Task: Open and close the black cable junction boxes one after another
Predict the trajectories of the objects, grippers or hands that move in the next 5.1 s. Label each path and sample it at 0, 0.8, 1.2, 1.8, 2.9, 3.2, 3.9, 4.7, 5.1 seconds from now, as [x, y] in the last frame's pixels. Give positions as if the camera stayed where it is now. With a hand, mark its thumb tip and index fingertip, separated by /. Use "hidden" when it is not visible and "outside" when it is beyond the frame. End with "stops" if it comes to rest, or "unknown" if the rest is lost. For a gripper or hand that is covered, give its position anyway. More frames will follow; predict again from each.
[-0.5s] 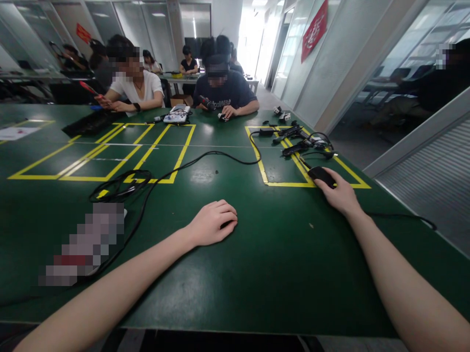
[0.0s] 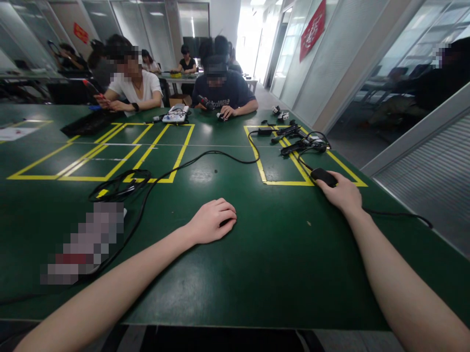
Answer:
black junction box lid: [325, 176] [324, 177] [329, 173] [330, 178] hidden hidden hidden [241, 206] [240, 203]
black junction box base: [322, 181] [321, 181] [316, 181] [316, 181] [316, 181] [316, 181] [283, 201] [239, 227] [242, 228]
circuit board with black power cable: hidden hidden [319, 179] [319, 179] [321, 178] [323, 175] [291, 192] [241, 221] [243, 212]
left hand: [235, 220]/[235, 223] [235, 221]/[236, 223] [235, 221]/[236, 223] [236, 221]/[236, 223] [236, 221]/[236, 223] [236, 221]/[236, 223] [235, 221]/[235, 223] [241, 229]/[241, 215] [235, 219]/[238, 208]
right hand: [315, 180]/[323, 174] [319, 180]/[330, 172] [333, 175]/[333, 176] [320, 179]/[331, 174] [313, 181]/[323, 178] [318, 180]/[324, 176] unknown

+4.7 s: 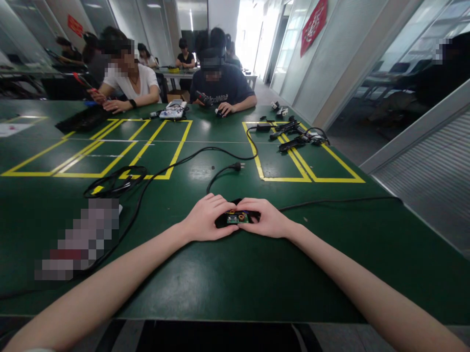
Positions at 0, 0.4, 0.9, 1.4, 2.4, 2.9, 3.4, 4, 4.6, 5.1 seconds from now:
black junction box lid: [237, 202] [236, 199] [234, 195] [231, 191] stops
black junction box base: [235, 224] [238, 225] [238, 225] [238, 225] [233, 222] [233, 215] [236, 217] [236, 217] [237, 214] [237, 212]
circuit board with black power cable: [237, 217] [240, 209] [241, 209] [243, 204] [235, 206] [234, 202] [234, 201] [237, 213] [237, 209] [237, 207]
left hand: [237, 225]/[238, 211] [232, 216]/[235, 205] [232, 216]/[235, 205] [232, 216]/[236, 200] [222, 203]/[227, 199] [221, 201]/[223, 196] [222, 198]/[223, 198] [219, 212]/[221, 213] [221, 210]/[224, 209] [221, 208]/[225, 209]
right hand: [237, 224]/[231, 216] [239, 215]/[238, 204] [237, 216]/[246, 210] [243, 209]/[245, 202] [240, 211]/[235, 199] [243, 208]/[236, 197] [251, 198]/[250, 200] [255, 210]/[251, 213] [254, 205]/[248, 206] [254, 210]/[248, 207]

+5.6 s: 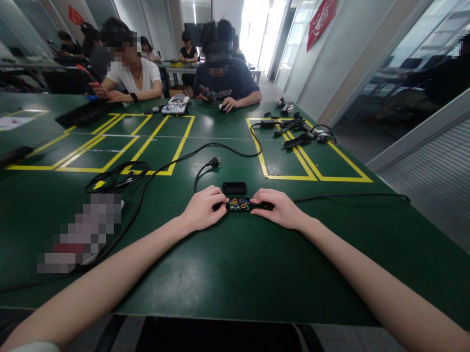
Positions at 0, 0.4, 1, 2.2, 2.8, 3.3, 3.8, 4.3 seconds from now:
black junction box lid: [234, 188] [234, 188] [234, 188] [239, 193] [238, 194] [239, 195] [239, 195] [239, 203]
left hand: [224, 204]/[227, 207] [223, 202]/[228, 200] [225, 197]/[225, 187] [225, 197]/[227, 187] [225, 195]/[226, 187] [225, 194]/[226, 189] [225, 194]/[226, 190] [229, 201]/[231, 193]
right hand: [250, 211]/[253, 208] [250, 208]/[252, 208] [249, 201]/[248, 205] [250, 193]/[246, 188] [249, 195]/[247, 190] [250, 196]/[247, 190] [251, 197]/[246, 191] [249, 204]/[243, 206]

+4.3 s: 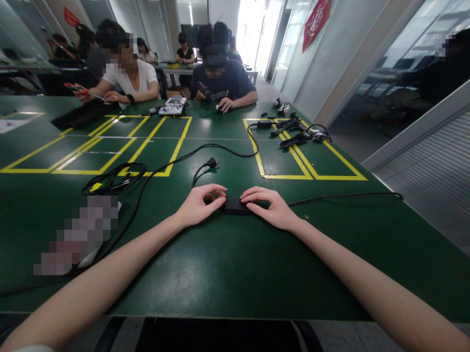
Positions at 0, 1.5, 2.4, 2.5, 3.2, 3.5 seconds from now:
left hand: [226, 202]/[228, 193] [231, 214]/[231, 208] [236, 214]/[238, 203] [236, 214]/[237, 203] [228, 207]/[235, 194] [235, 212]/[240, 198]
right hand: [246, 204]/[240, 206] [239, 218]/[234, 206] [237, 219]/[235, 203] [238, 216]/[234, 201] [243, 217]/[237, 200] [242, 215]/[237, 203]

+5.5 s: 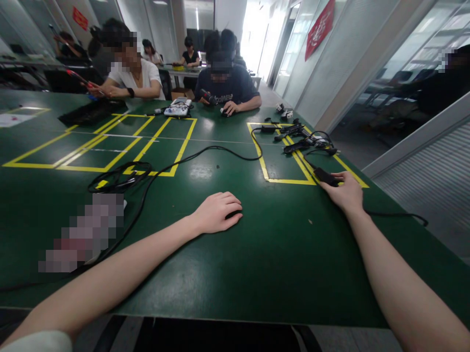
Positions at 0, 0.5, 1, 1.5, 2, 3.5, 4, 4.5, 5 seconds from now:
black junction box lid: [326, 176] [327, 173] [325, 172] [330, 177] [335, 178] hidden [269, 181] [258, 185] [240, 190]
black junction box base: [324, 180] [325, 177] [320, 181] [320, 181] [320, 181] hidden [260, 193] [239, 239] [242, 234]
circuit board with black power cable: hidden hidden [320, 179] [320, 179] [324, 175] hidden [266, 188] [241, 223] [242, 213]
left hand: [242, 215]/[242, 213] [241, 214]/[242, 213] [241, 214]/[242, 213] [240, 214]/[241, 214] [240, 214]/[241, 213] [241, 214]/[241, 214] [241, 213]/[243, 210] [247, 233]/[235, 220] [246, 225]/[244, 202]
right hand: [319, 181]/[326, 178] [322, 180]/[328, 173] [329, 173]/[329, 175] [332, 177]/[342, 171] [321, 179]/[331, 175] unknown

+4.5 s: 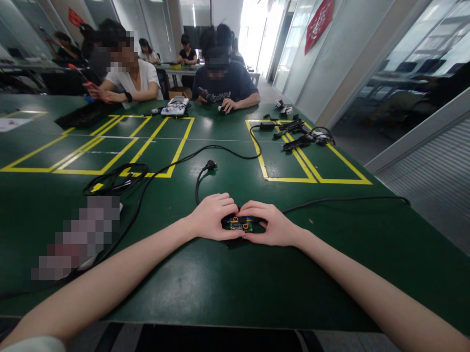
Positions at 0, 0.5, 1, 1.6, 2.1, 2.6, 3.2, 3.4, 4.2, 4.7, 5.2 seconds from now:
black junction box lid: [255, 185] [236, 192] stops
black junction box base: [238, 241] [241, 235] [241, 235] [240, 225] [240, 218] [240, 218] [239, 218] [240, 218] [239, 216] stops
circuit board with black power cable: [240, 224] [241, 213] [241, 209] [239, 206] [238, 202] [238, 201] [237, 202] [238, 202] [239, 199] [238, 210] [237, 208]
left hand: [246, 234]/[234, 220] [245, 226]/[242, 203] [232, 207]/[228, 210] [227, 205]/[226, 206] [225, 200]/[224, 203] [224, 199]/[222, 202] [224, 200]/[223, 201] [224, 200]/[224, 201] [224, 197]/[225, 200] [222, 199]/[220, 208] [219, 197]/[220, 208]
right hand: [243, 234]/[236, 221] [249, 213]/[246, 208] [248, 210]/[245, 207] [242, 230]/[249, 220] [252, 203]/[243, 199] [253, 201]/[251, 203] [247, 213]/[244, 191] [247, 211]/[243, 192] [256, 199]/[259, 206] [255, 208]/[257, 214] [253, 206]/[249, 208]

